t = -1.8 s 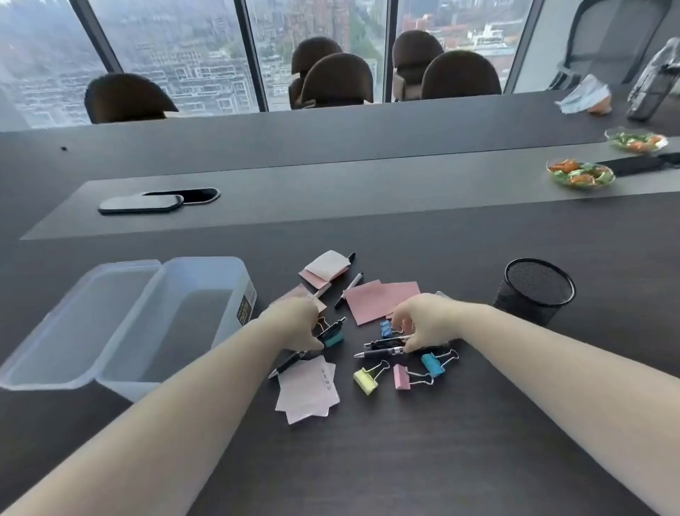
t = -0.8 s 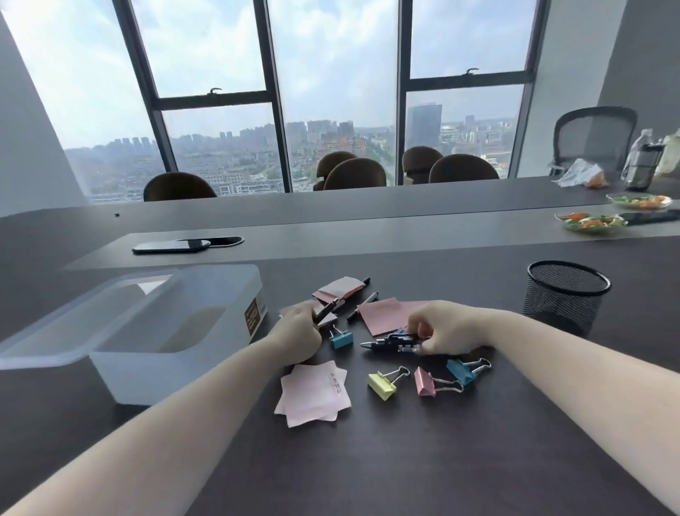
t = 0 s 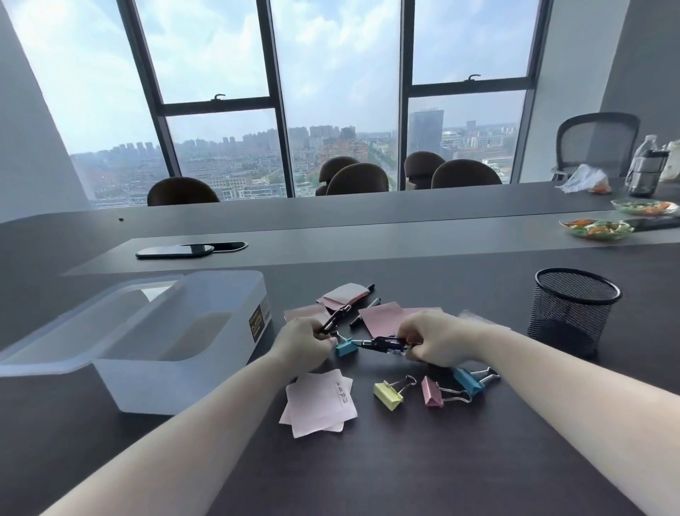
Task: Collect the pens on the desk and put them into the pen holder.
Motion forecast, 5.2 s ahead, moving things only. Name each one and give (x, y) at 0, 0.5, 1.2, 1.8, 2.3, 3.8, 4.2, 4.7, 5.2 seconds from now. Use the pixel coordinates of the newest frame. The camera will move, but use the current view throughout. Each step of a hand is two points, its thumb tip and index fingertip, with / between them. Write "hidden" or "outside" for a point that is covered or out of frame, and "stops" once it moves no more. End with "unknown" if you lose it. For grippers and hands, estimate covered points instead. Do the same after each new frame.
bunch of black pens: (327, 328) (346, 322) (322, 306) (288, 308) (278, 305) (308, 317) (317, 302) (318, 281) (327, 278)
black and silver pens: (387, 344) (375, 323) (332, 316) hidden hidden hidden hidden hidden hidden
white marker with black cap: (365, 312) hidden hidden (364, 310) (354, 318) (339, 324) (391, 276) (459, 264) (463, 292)
pale pink sticky note: (346, 293) (346, 293) (346, 293) (346, 293) (352, 290) (354, 281) stops
left hand: (333, 336)/(324, 346) (379, 310)/(377, 322) (332, 291)/(331, 294) (303, 305)/(289, 313) (292, 309)/(279, 315) (310, 336)/(303, 325) (324, 309)/(319, 317) (336, 262)/(331, 268) (349, 250)/(336, 268)
right hand: (408, 346)/(397, 338) (367, 326)/(370, 328) (391, 325)/(382, 326) (376, 297)/(369, 296) (373, 310)/(360, 311) (346, 323)/(355, 323) (387, 277)/(388, 285) (431, 247)/(441, 250) (432, 270)/(448, 287)

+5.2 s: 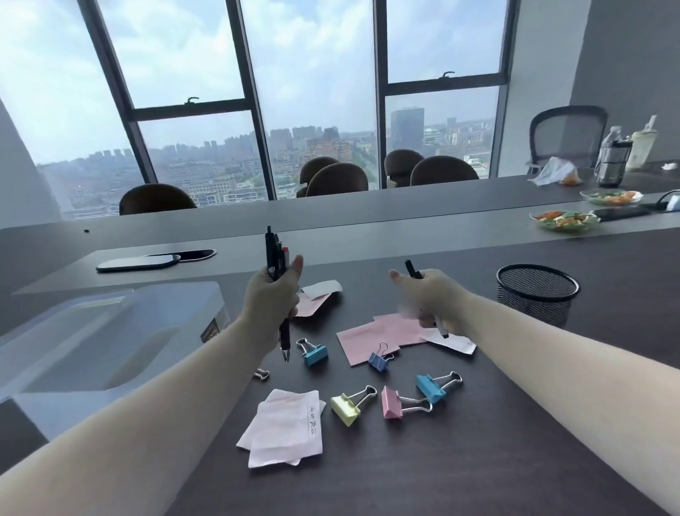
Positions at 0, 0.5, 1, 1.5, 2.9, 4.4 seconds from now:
bunch of black pens: (278, 287) (233, 308) (248, 317) (282, 322) (296, 301) (331, 248)
white marker with black cap: (425, 295) (405, 309) (421, 314) (406, 323) (368, 306) (453, 246)
pink sticky note: (401, 329) (401, 329) (401, 329) (388, 321) hidden (388, 316)
pink sticky note: (309, 304) (309, 304) (309, 304) (309, 304) (318, 307) (313, 326)
left hand: (303, 256)/(288, 276) (252, 279)/(244, 300) (264, 292)/(263, 304) (308, 341)/(281, 335) (307, 312)/(304, 306) (357, 217)/(343, 237)
right hand: (392, 273)/(408, 290) (383, 310)/(399, 331) (407, 325)/(410, 321) (377, 330)/(393, 312) (368, 307)/(355, 304) (422, 214)/(438, 232)

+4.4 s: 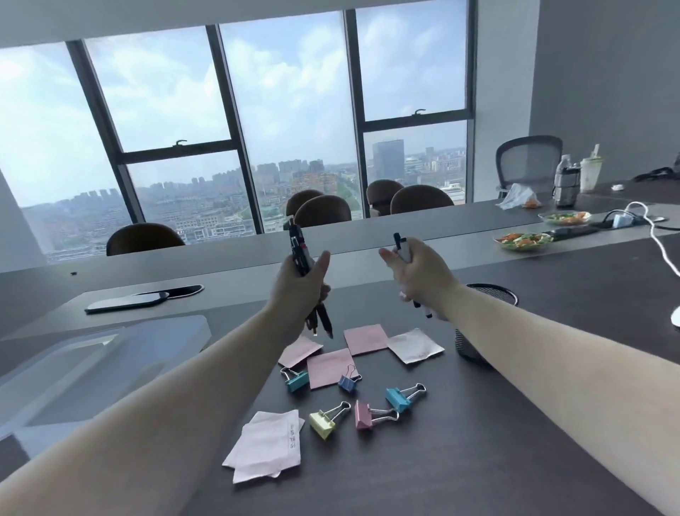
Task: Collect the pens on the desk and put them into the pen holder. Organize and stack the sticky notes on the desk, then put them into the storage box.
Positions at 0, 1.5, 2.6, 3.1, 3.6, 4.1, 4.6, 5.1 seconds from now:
bunch of black pens: (307, 279) (478, 323) (471, 298) stops
white marker with black cap: (410, 272) (502, 321) (501, 310) stops
pink sticky note: (249, 353) (249, 353) (249, 353) (259, 362) (252, 364) (262, 336) (290, 296) (310, 312)
pink sticky note: (365, 339) (365, 339) (365, 339) (367, 339) (375, 348) (358, 338) (353, 326) (346, 321)
left hand: (328, 251)/(316, 269) (482, 244)/(462, 261) (258, 345)/(261, 344) (264, 348)/(255, 339) (256, 342)/(251, 346) (261, 320)/(253, 318) (295, 289)/(288, 290) (316, 305)/(283, 300)
right hand: (382, 247)/(396, 261) (477, 263)/(470, 257) (342, 328)/(338, 328) (352, 347)/(363, 313) (350, 353)/(361, 333) (336, 336)/(345, 327) (334, 321)/(342, 313) (330, 321)/(336, 313)

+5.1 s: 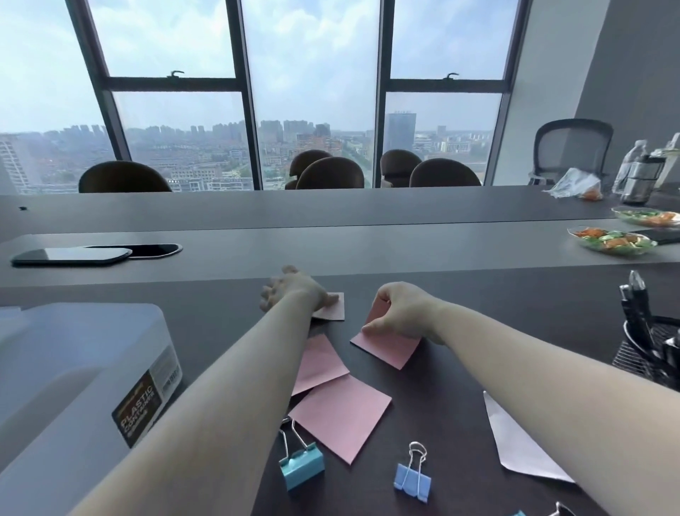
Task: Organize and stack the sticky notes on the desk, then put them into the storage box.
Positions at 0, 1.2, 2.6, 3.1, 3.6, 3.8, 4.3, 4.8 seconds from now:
pink sticky note: (327, 306) (224, 288) (216, 350) outside outside outside outside outside
pink sticky note: (388, 334) (380, 350) (357, 341) (473, 414) (527, 447) (525, 449) (496, 433) (382, 412)
pale pink sticky note: (330, 306) (254, 311) (244, 376) hidden hidden hidden hidden hidden
pale pink sticky note: (521, 444) (521, 444) (521, 444) (521, 444) (587, 467) (581, 457) hidden hidden
left hand: (335, 296)/(287, 283) (246, 275)/(234, 282) (243, 330)/(219, 335) (264, 503)/(224, 496) outside/(191, 511) outside outside outside
right hand: (362, 329)/(372, 318) (370, 337)/(368, 324) (339, 347)/(349, 307) (465, 435)/(460, 391) (509, 464)/(524, 412) (499, 466)/(525, 418) (469, 433)/(467, 378) (371, 406)/(366, 367)

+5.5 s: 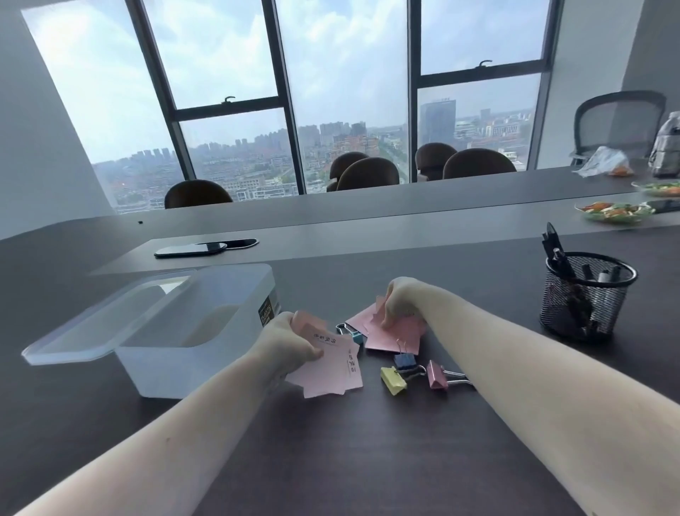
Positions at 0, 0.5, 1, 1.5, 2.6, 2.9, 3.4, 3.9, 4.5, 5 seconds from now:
pink sticky note: (322, 353) (326, 296) (360, 279) (371, 285) (379, 286) stops
pink sticky note: (391, 328) (395, 282) (392, 284) hidden hidden hidden hidden hidden hidden hidden
pink sticky note: (369, 323) (383, 265) hidden hidden hidden hidden hidden hidden hidden hidden
left hand: (320, 350)/(314, 328) (332, 297)/(323, 279) (361, 252)/(368, 267) (374, 281)/(363, 273) (380, 261)/(368, 266) (363, 253)/(361, 262) (382, 250)/(371, 256) (367, 256)/(367, 260) (352, 266)/(361, 264) (366, 297)/(371, 269)
right hand: (379, 323)/(389, 308) (394, 285)/(393, 276) (393, 283)/(390, 270) (399, 291)/(385, 262) (389, 298)/(382, 279) (387, 300)/(391, 258) (383, 296)/(380, 265) (386, 301)/(376, 258) (383, 287)/(382, 264) (389, 300)/(382, 262)

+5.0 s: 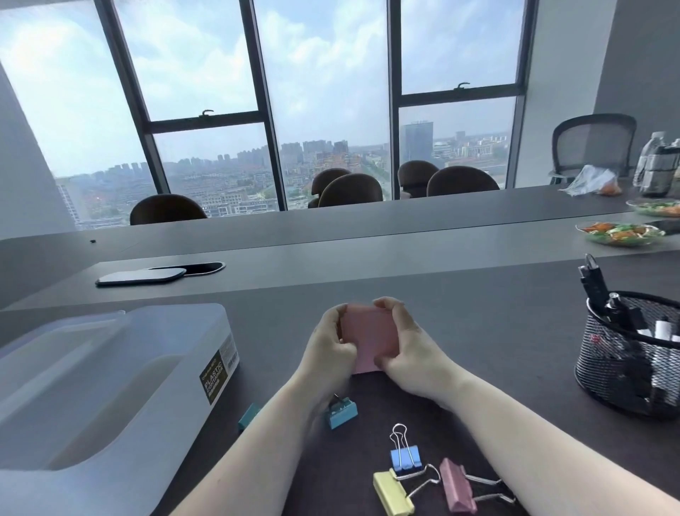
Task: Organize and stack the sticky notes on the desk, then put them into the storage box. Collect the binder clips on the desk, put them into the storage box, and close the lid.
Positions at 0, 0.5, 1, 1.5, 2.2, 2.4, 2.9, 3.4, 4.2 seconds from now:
pink sticky note: (370, 337) (369, 342) (338, 313) (132, 323) (157, 357) (162, 361) (172, 375) (165, 380) (132, 397)
left hand: (350, 347)/(357, 309) (345, 353)/(362, 332) (301, 323)/(331, 308) (112, 328)/(115, 315) (124, 331)/(135, 327) (123, 335)/(140, 329) (150, 347)/(157, 341) (190, 361)/(180, 355) (231, 304)/(217, 303)
right hand: (381, 352)/(371, 301) (382, 355)/(370, 304) (373, 323)/(367, 334) (337, 320)/(344, 336) (303, 343)/(307, 353) (298, 345)/(302, 356) (293, 349)/(298, 358) (306, 343)/(309, 354) (333, 342)/(335, 351)

